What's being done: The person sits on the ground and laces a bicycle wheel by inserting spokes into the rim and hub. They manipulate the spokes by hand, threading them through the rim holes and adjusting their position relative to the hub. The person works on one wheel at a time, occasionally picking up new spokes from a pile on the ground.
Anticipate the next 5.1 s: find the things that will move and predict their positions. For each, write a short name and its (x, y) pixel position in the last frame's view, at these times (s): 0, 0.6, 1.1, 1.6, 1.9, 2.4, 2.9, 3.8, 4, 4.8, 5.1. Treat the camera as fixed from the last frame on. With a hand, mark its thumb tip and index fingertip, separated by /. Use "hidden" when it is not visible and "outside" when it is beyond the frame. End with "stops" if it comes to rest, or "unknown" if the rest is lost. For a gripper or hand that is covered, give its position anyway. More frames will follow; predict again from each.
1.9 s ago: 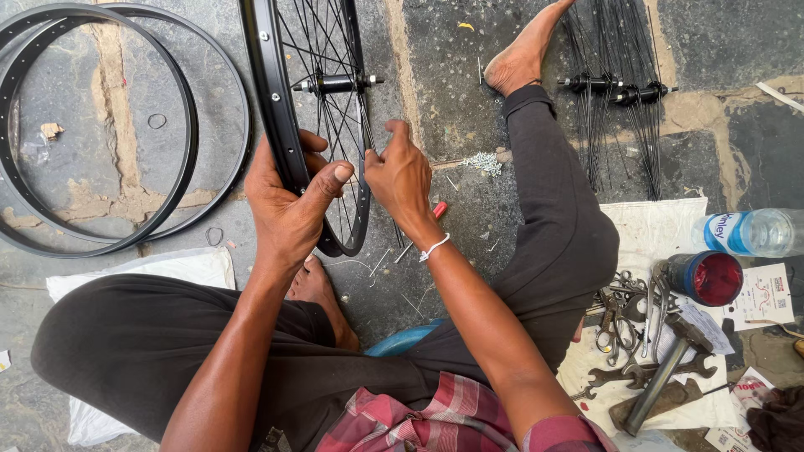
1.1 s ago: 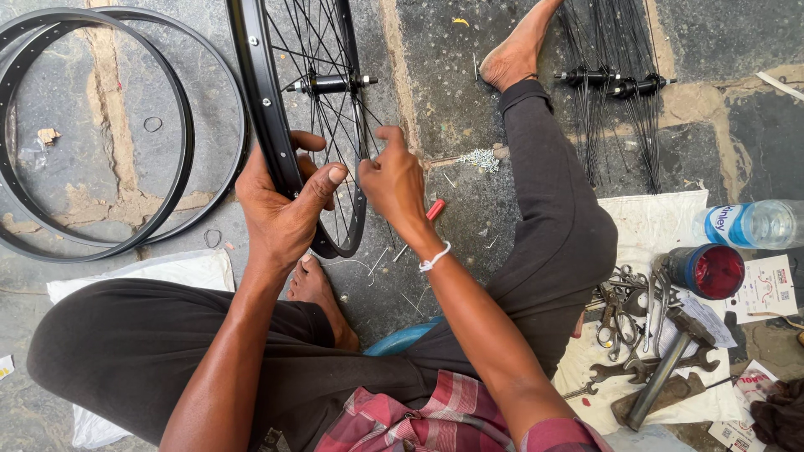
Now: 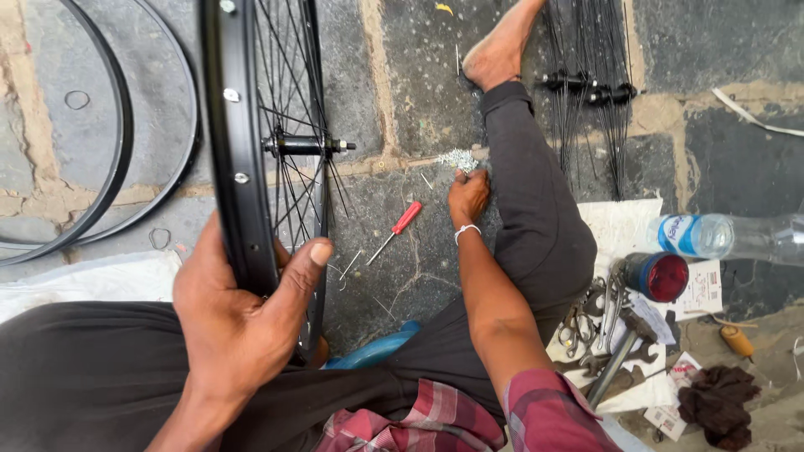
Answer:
black spoked bicycle wheel: (276, 144) (241, 174) (206, 217) (188, 218) (219, 195) (243, 204) (246, 203) (254, 144) (255, 165) (240, 180) (251, 178)
small silver spoke nipple: hidden hidden (276, 295) (273, 271) hidden hidden hidden hidden hidden hidden hidden
left hand: (322, 242)/(278, 255) (345, 276)/(291, 263) (319, 287)/(273, 262) (312, 295)/(272, 260) (199, 273)/(166, 202) (208, 274)/(195, 208) (221, 269)/(205, 205) (286, 223)/(236, 189) (285, 275)/(221, 209) (284, 263)/(246, 262) (313, 273)/(268, 246)
right hand: (459, 168)/(471, 173) (434, 143)/(430, 138) (280, 286)/(239, 231) (265, 295)/(235, 278) (301, 223)/(275, 199) (273, 231)/(242, 215) (281, 243)/(247, 217) (286, 182)/(274, 156) (293, 208)/(303, 141) (474, 177)/(489, 169) (478, 173)/(484, 173)

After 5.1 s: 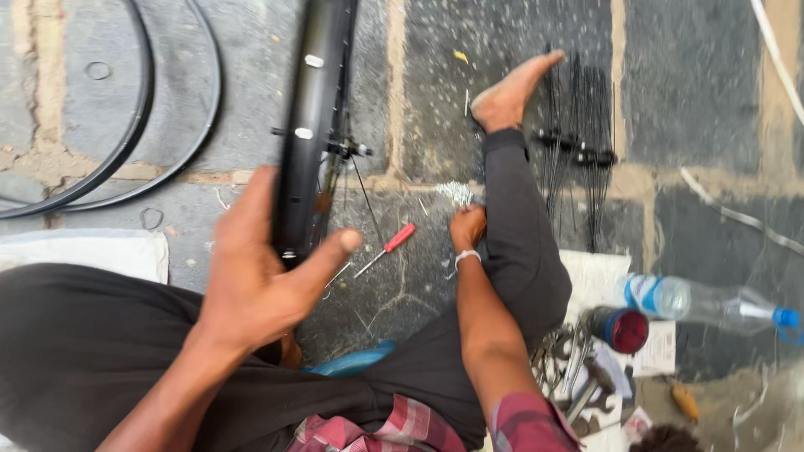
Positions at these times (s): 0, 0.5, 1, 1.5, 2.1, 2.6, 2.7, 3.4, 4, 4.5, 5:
black spoked bicycle wheel: (317, 141) (293, 157) (286, 161) (270, 161) (328, 145) (371, 158) (374, 163) (367, 153) (356, 124) (347, 109) (354, 141)
small silver spoke nipple: hidden hidden (364, 209) (326, 213) hidden hidden hidden hidden hidden hidden hidden
left hand: (350, 236)/(314, 205) (366, 247)/(335, 190) (375, 248)/(332, 222) (364, 255)/(329, 213) (287, 198)/(285, 144) (266, 183)/(279, 139) (270, 179)/(279, 142) (252, 173)/(258, 129) (370, 220)/(338, 179) (368, 216)/(333, 179) (360, 212)/(326, 180)
right hand: (462, 207)/(468, 208) (448, 204)/(450, 209) (381, 209)/(377, 175) (355, 206)/(364, 152) (311, 188)/(284, 163) (290, 164)/(252, 163) (288, 206)/(285, 171) (290, 153)/(256, 165) (366, 194)/(357, 190) (358, 159)/(363, 167) (403, 176)/(411, 165)

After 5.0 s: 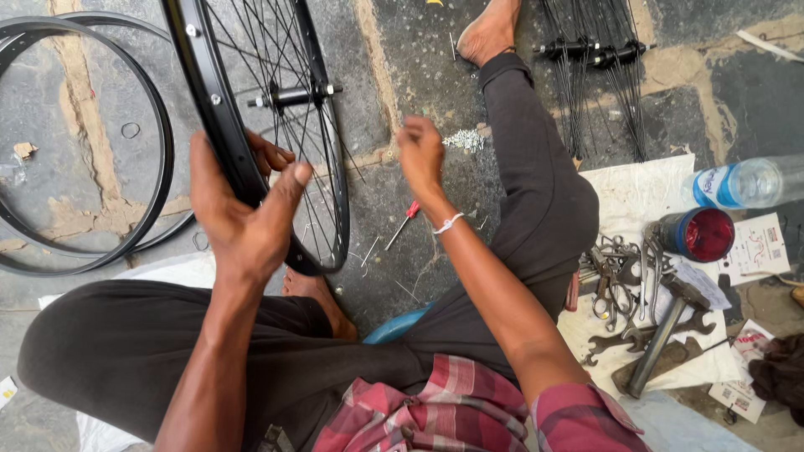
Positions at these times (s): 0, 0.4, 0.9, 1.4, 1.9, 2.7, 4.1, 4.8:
black spoked bicycle wheel: (274, 100) (259, 106) (254, 89) (223, 103) (208, 128) (230, 109) (265, 92) (264, 104)
small silver spoke nipple: hidden hidden hidden (322, 84) (250, 170) hidden hidden hidden
left hand: (308, 169)/(262, 147) (285, 186)/(255, 185) (310, 185)/(275, 177) (316, 175)/(268, 167) (309, 178)/(268, 163) (204, 154)/(183, 107) (302, 155)/(245, 120) (323, 191)/(272, 197)
right hand: (401, 133)/(406, 119) (473, 147)/(481, 144) (436, 148)/(442, 149) (333, 89)/(322, 79) (260, 167)/(208, 113) (261, 145)/(240, 144) (324, 123)/(330, 91) (460, 146)/(461, 137)

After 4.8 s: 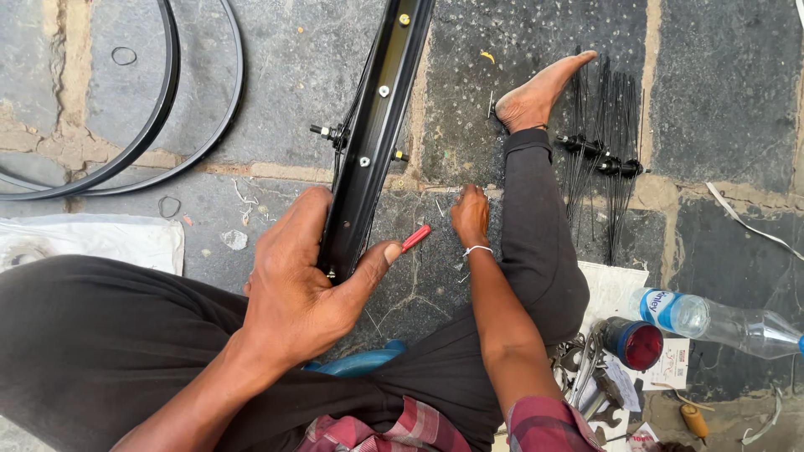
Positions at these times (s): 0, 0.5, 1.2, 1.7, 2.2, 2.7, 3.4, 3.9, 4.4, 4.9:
black spoked bicycle wheel: (364, 141) (349, 148) (321, 168) (335, 155) (335, 149) (339, 151) (348, 117) (351, 142) (331, 168) (355, 153)
left hand: (393, 248)/(338, 237) (409, 258)/(366, 217) (413, 264)/(382, 219) (332, 207)/(323, 167) (310, 195)/(303, 132) (311, 196)/(307, 136) (370, 206)/(330, 180) (372, 246)/(352, 184) (373, 248)/(331, 228) (410, 234)/(364, 208)
right hand: (460, 196)/(463, 188) (491, 143)/(482, 136) (377, 243)/(370, 194) (406, 184)/(399, 159) (360, 183)/(335, 140) (350, 180)/(328, 135) (372, 177)/(363, 178) (366, 199)/(358, 182) (463, 206)/(468, 198) (470, 161)/(467, 156)

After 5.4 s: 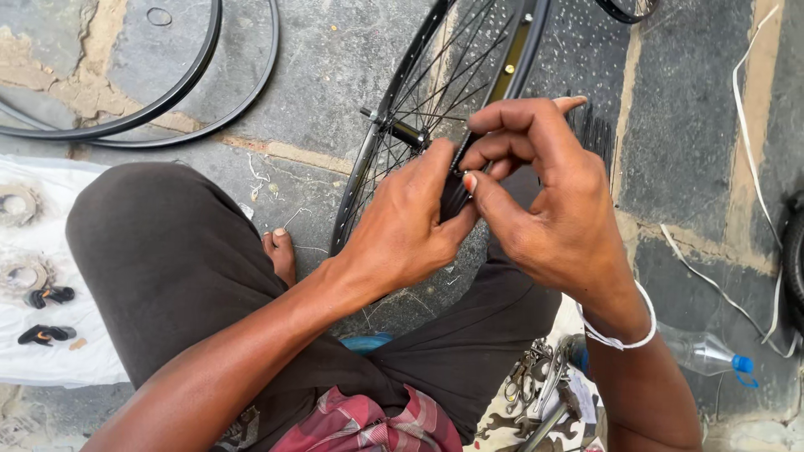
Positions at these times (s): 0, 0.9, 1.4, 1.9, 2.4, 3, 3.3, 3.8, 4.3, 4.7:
black spoked bicycle wheel: (433, 126) (437, 115) (443, 122) (442, 129) (429, 114) (429, 126) (421, 131) (401, 126) (426, 150) (454, 176)
left hand: (477, 202)/(451, 173) (432, 143)/(432, 95) (436, 143)/(442, 100) (432, 126)/(424, 81) (438, 176)/(410, 135) (453, 206)/(428, 164) (464, 217)/(446, 167) (465, 202)/(440, 142) (472, 216)/(455, 165) (476, 229)/(470, 173)
right hand: (471, 175)/(477, 118) (444, 154)/(425, 125) (440, 165)/(421, 129) (432, 182)/(429, 115) (450, 211)/(457, 205) (452, 220)/(457, 231) (527, 150)/(522, 141) (429, 208)/(404, 198) (449, 206)/(426, 184) (436, 194)/(422, 187)

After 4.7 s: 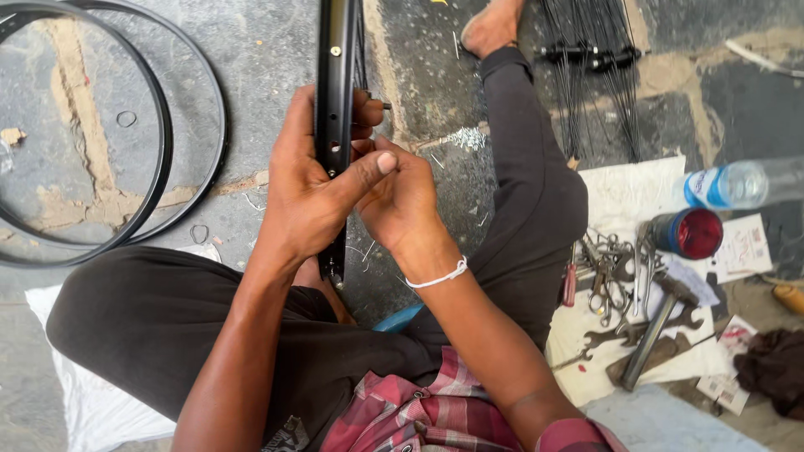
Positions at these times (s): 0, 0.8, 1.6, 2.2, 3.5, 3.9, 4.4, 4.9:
black spoked bicycle wheel: (339, 110) (358, 89) (332, 39) (321, 32) (286, 55) (290, 47) (296, 47) (300, 60)
left hand: (393, 156)/(359, 98) (398, 163)/(364, 112) (381, 151)/(340, 113) (386, 138)/(346, 100) (296, 75)/(287, 49) (277, 75)/(260, 26) (285, 77)/(269, 27) (279, 87)/(263, 36)
right hand: (384, 138)/(365, 137) (418, 170)/(406, 177) (414, 122)/(403, 107) (406, 57)/(403, 58) (363, 79)/(345, 71) (334, 79)/(310, 65) (338, 72)/(307, 54) (332, 81)/(304, 70)

